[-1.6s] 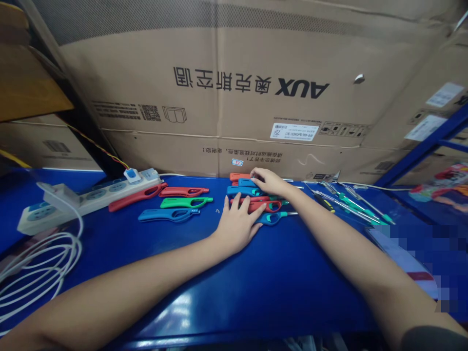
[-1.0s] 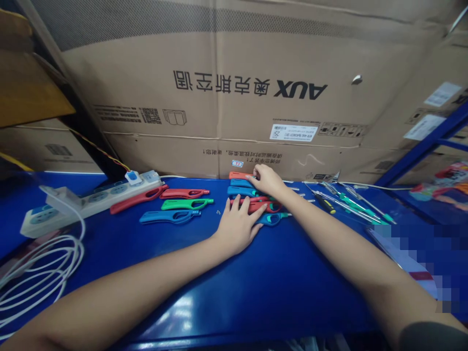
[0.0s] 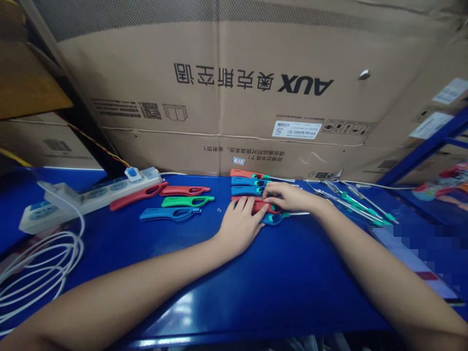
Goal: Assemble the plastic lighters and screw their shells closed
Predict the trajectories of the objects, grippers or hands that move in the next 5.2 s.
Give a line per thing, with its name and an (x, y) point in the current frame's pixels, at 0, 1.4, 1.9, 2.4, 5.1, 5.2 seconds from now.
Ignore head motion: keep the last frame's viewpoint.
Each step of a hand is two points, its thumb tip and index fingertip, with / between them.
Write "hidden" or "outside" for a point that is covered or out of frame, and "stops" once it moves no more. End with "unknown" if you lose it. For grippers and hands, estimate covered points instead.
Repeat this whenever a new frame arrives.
blue utility lighter: (247, 181) (247, 181) (260, 182) (262, 182) (252, 179) (253, 178)
red utility lighter: (263, 208) (255, 205) (255, 208) (255, 206) (254, 214) (254, 214)
blue utility lighter: (269, 218) hidden (255, 217) (254, 215) (255, 226) (255, 226)
left hand: (262, 223)/(266, 205) (260, 217)/(253, 184) (248, 190)/(252, 190) (247, 189)/(253, 189) (236, 164)/(250, 169) (239, 165)/(252, 170)
right hand: (266, 199)/(266, 202) (268, 219)/(269, 212) (269, 220)/(272, 215) (269, 219)/(271, 213) (260, 198)/(254, 183) (258, 193)/(256, 177)

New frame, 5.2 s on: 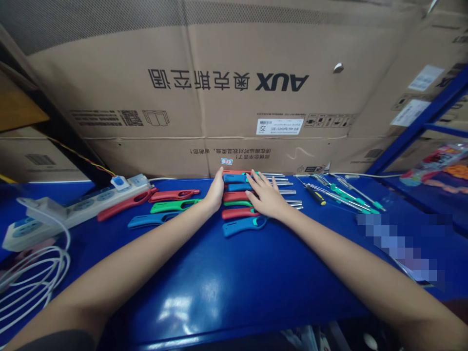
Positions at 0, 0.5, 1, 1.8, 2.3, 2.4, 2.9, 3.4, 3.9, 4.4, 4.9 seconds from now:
blue utility lighter: (245, 224) (245, 224) (245, 224) (245, 224) (245, 224) (245, 224) (251, 228) (248, 211) (247, 208) stops
right hand: (247, 193)/(244, 176) (240, 193)/(240, 177) (239, 194)/(242, 175) (243, 194)/(246, 176) (256, 201)/(254, 195) (260, 211)/(259, 207) (264, 239)/(262, 222) (265, 217)/(264, 208) (272, 211)/(272, 204) (267, 212)/(265, 188) (247, 203)/(246, 182)

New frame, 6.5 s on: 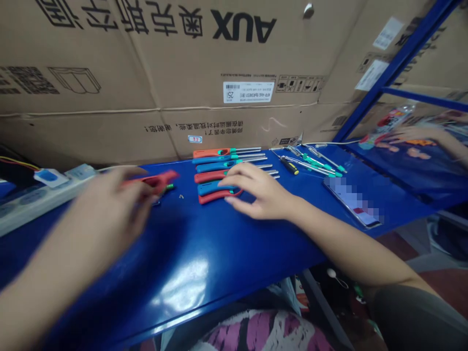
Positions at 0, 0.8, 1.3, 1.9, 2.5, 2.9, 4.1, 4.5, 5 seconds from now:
red lighter shell half: hidden (224, 215) (230, 226) (228, 230) (223, 227) hidden (211, 225) stops
red lighter shell half: hidden (224, 218) (221, 211) (201, 209) stops
metal nozzle tube with wires and green tip: hidden hidden hidden (299, 153) (301, 144) (240, 187) (239, 227) stops
right hand: (231, 199)/(222, 190) (255, 217)/(256, 216) (252, 215)/(262, 218) (293, 160)/(292, 160) (297, 147)/(298, 147) (245, 191)/(246, 189) (244, 225)/(248, 228) (240, 223)/(248, 225) (243, 221)/(248, 227)

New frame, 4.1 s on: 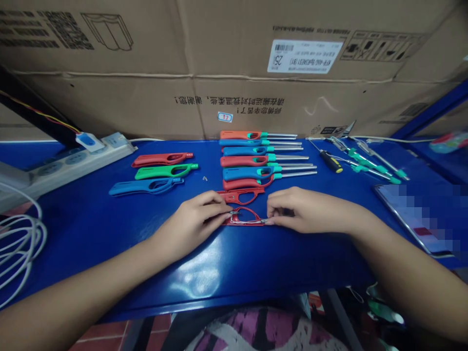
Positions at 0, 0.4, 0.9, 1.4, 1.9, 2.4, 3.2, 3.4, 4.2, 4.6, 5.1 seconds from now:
metal nozzle tube with wires and green tip: (265, 221) (264, 219) (266, 218) (264, 218) hidden hidden (300, 203) (301, 202) (290, 204) (284, 206) (284, 206)
left hand: (228, 215)/(237, 212) (228, 217)/(235, 214) (227, 217)/(234, 216) (228, 216)/(236, 215) (228, 219)/(236, 215) (227, 218)/(234, 213) (226, 227)/(228, 217) (225, 230)/(226, 220) (224, 229)/(239, 222) (222, 228)/(241, 220) (222, 228)/(244, 222)
right hand: (271, 221)/(275, 225) (267, 218)/(275, 221) (270, 216)/(275, 224) (276, 215)/(274, 224) (251, 219)/(250, 219) (252, 217)/(254, 221) (250, 222)/(252, 218) (249, 223)/(251, 218) (256, 219)/(252, 220) (342, 145)/(335, 141) (360, 171)/(356, 167)

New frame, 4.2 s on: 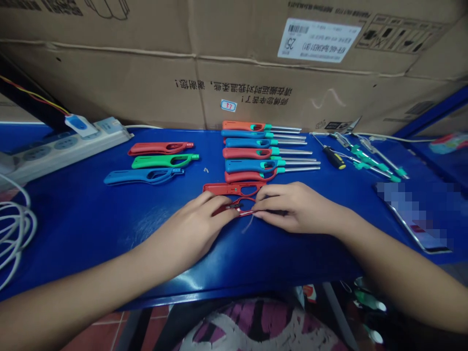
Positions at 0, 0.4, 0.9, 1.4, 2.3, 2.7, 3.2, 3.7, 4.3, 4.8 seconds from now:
red lighter shell half: (240, 209) (246, 207) (248, 205) (248, 205) (249, 211) (249, 212) (246, 215) (243, 215) (243, 215) (238, 216)
small green plastic trigger: hidden hidden hidden (349, 169) (288, 192) (285, 196) (257, 208) (252, 208) (251, 212) (248, 212)
left hand: (226, 222)/(241, 215) (224, 221)/(244, 213) (225, 221)/(247, 215) (222, 220)/(246, 213) (225, 224)/(247, 217) (224, 224)/(246, 218) (232, 225)/(248, 219) (233, 223)/(240, 223) (238, 235)/(242, 232) (236, 222)/(241, 211)
right hand: (260, 213)/(255, 213) (349, 140)/(341, 136) (363, 168)/(359, 164) (350, 171)/(349, 167) (281, 185)/(275, 185) (286, 197)/(295, 191) (274, 213)/(272, 215) (265, 213)/(265, 213) (264, 214)/(266, 218) (260, 216)/(261, 218)

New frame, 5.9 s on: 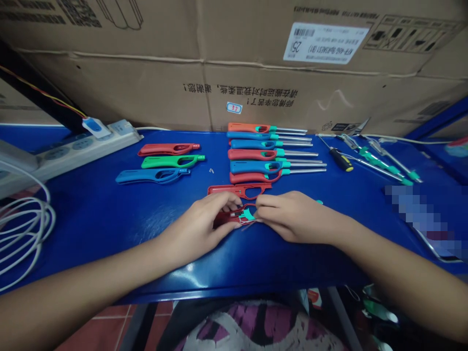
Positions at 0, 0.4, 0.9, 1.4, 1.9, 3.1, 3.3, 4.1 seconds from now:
red lighter shell half: (235, 217) (232, 222) (234, 216) (245, 220) (245, 216) (238, 216) stops
left hand: (241, 223)/(242, 210) (245, 223)/(249, 211) (245, 218)/(250, 211) (242, 223)/(252, 206) (235, 222)/(253, 207) (240, 174)/(253, 167) (237, 174)/(250, 163) (253, 174)/(251, 142)
right hand: (262, 219)/(261, 222) (258, 225)/(258, 223) (266, 240)/(262, 234) (259, 224)/(261, 223) (275, 194)/(271, 189) (272, 176)/(264, 159) stops

